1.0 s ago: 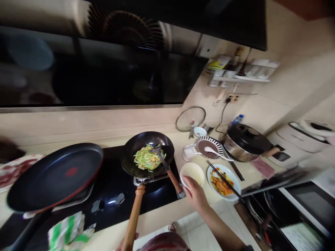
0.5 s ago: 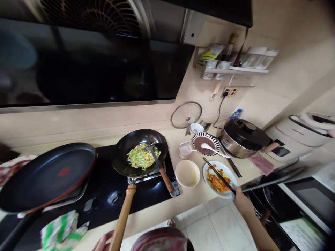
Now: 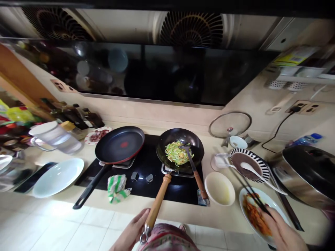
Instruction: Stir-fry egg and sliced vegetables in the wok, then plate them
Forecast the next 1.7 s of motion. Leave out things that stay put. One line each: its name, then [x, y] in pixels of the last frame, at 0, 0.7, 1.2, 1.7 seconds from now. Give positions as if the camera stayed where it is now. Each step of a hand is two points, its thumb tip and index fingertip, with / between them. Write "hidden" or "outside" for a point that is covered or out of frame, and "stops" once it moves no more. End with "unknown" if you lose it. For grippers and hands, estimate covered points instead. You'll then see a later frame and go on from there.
pair of black chopsticks: [253, 195] [185, 158] [189, 161] [193, 159]
left hand: [150, 209]/[154, 212] [126, 223]/[135, 224] [127, 221]/[137, 221] unknown
right hand: [263, 219]/[257, 209] [189, 154]/[190, 158] [190, 159]/[190, 161] [192, 155]/[193, 159]

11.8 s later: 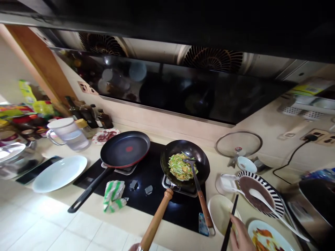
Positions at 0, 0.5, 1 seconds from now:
metal spatula with wooden handle: [199, 190] [204, 202] [218, 166]
right hand: [233, 229]/[226, 213] [209, 228]/[205, 228] [219, 165]/[219, 166]

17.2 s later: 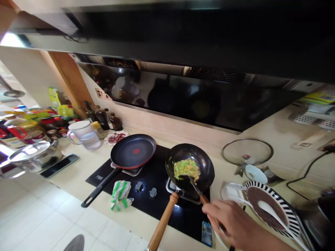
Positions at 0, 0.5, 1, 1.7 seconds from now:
metal spatula with wooden handle: [202, 197] [221, 166] [209, 180] [239, 164]
pale blue plate: [75, 244] [100, 227] [122, 213] [174, 156]
right hand: [215, 213]/[206, 215] [223, 160]/[224, 162] [220, 182]/[217, 180] [259, 167]/[254, 165]

